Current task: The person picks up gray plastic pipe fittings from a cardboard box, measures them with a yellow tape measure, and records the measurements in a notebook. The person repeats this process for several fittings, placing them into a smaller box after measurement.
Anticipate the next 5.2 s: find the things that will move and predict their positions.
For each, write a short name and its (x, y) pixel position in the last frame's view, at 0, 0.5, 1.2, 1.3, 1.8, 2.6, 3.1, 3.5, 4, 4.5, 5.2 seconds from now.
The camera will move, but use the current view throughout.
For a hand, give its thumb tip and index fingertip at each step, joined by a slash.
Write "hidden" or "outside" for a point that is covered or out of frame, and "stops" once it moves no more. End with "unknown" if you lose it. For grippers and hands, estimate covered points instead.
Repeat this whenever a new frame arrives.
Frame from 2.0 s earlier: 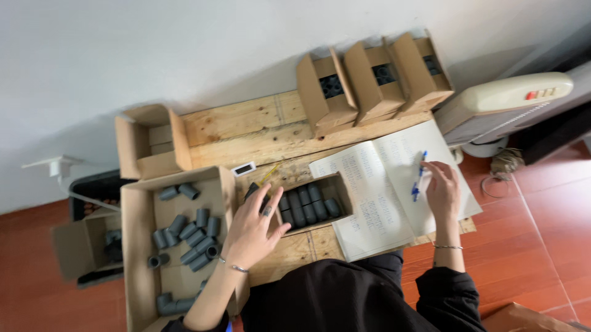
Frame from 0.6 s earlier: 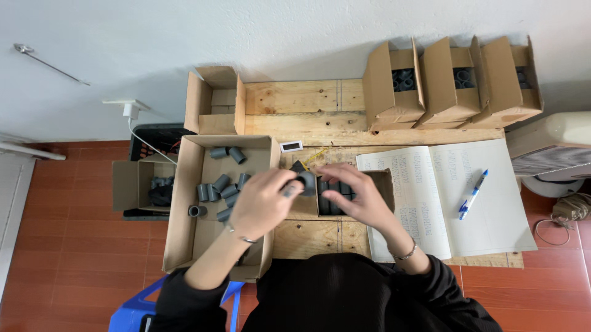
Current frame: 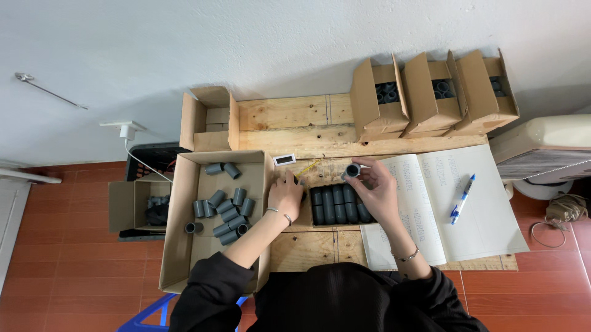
gray plastic elbow pipe fitting: (353, 172) (353, 169) (355, 162) (354, 161) (354, 162) (359, 160) stops
yellow and black tape measure: (295, 187) (303, 183) (325, 208) (324, 208) (325, 208) (326, 210) stops
left hand: (295, 203)/(301, 179) (314, 195)/(303, 161) (330, 228)/(333, 189) (330, 228)/(333, 189) (330, 227)/(333, 188) (331, 232)/(334, 189) stops
right hand: (347, 178)/(356, 161) (347, 176)/(356, 158) (351, 172)/(356, 157) (350, 172)/(356, 157) (350, 172)/(356, 157) (357, 167)/(358, 161) (357, 167)/(358, 161) (358, 168)/(359, 161) (364, 164)/(361, 159) stops

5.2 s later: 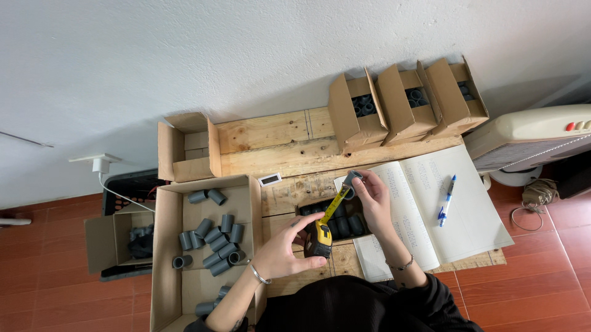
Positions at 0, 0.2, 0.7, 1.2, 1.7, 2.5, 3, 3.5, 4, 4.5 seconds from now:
gray plastic elbow pipe fitting: (351, 182) (355, 180) (334, 189) (334, 189) (335, 189) (337, 183) (338, 185) (338, 185) (338, 185) (346, 185)
right hand: (355, 179)/(350, 174) (354, 181)/(358, 179) (348, 186)/(338, 171) (348, 187)/(338, 173) (348, 187)/(338, 174) (344, 191)/(347, 181) (341, 193)/(346, 183) (341, 194)/(347, 183) (343, 193)/(346, 182) (357, 182)/(343, 177)

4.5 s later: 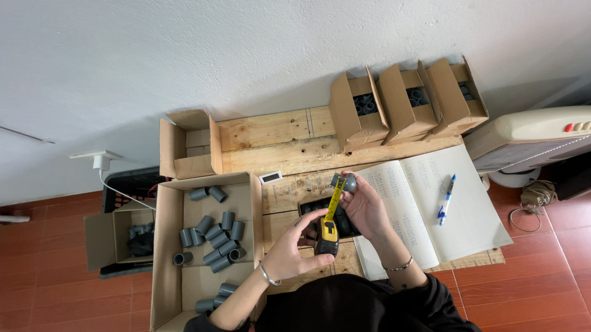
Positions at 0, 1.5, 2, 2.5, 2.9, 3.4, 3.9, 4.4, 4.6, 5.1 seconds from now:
gray plastic elbow pipe fitting: (346, 183) (339, 178) (339, 179) (339, 179) (339, 179) (348, 182) (353, 203) stops
yellow and black tape measure: (327, 237) (327, 238) (328, 238) (328, 238) (328, 238) (300, 215) (284, 209) (285, 206) (284, 206) (281, 210)
left hand: (333, 259)/(329, 211) (333, 260)/(331, 213) (334, 260)/(331, 213) (334, 259)/(331, 213) (334, 259)/(331, 213) (314, 236)/(296, 187) (280, 218)/(286, 197) (291, 222)/(290, 200) (290, 227)/(293, 206) (317, 241)/(312, 231)
right hand: (358, 179)/(344, 174) (354, 185)/(349, 180) (351, 187)/(349, 183) (351, 187)/(349, 184) (351, 187)/(349, 185) (358, 188)/(354, 175) (351, 214)/(360, 197) (347, 205)/(355, 210) (356, 199)/(355, 203) (369, 211)/(359, 200)

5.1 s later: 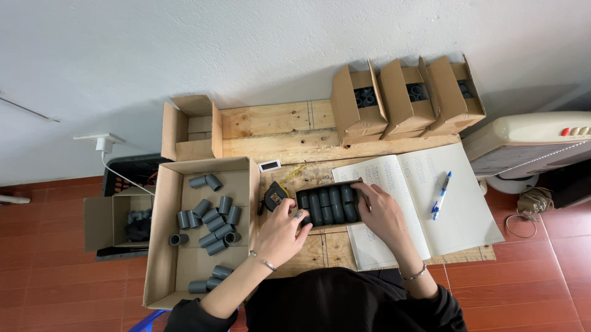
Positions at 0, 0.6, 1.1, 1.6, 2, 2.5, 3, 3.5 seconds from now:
blue and white pen: (441, 196) (447, 200) (491, 189) (479, 188) (444, 201) stops
left hand: (310, 226)/(305, 217) (310, 223)/(306, 209) (310, 222)/(306, 208) (310, 222)/(306, 209) (310, 222)/(306, 209) (310, 222)/(306, 209) (309, 227)/(309, 228) (313, 241)/(319, 238)
right hand: (362, 200)/(353, 189) (451, 187)/(447, 172) (464, 186)/(461, 184) (457, 186)/(454, 187) (457, 194)/(448, 184) (413, 190)/(404, 185) (363, 189)/(344, 170) (346, 187)/(341, 164)

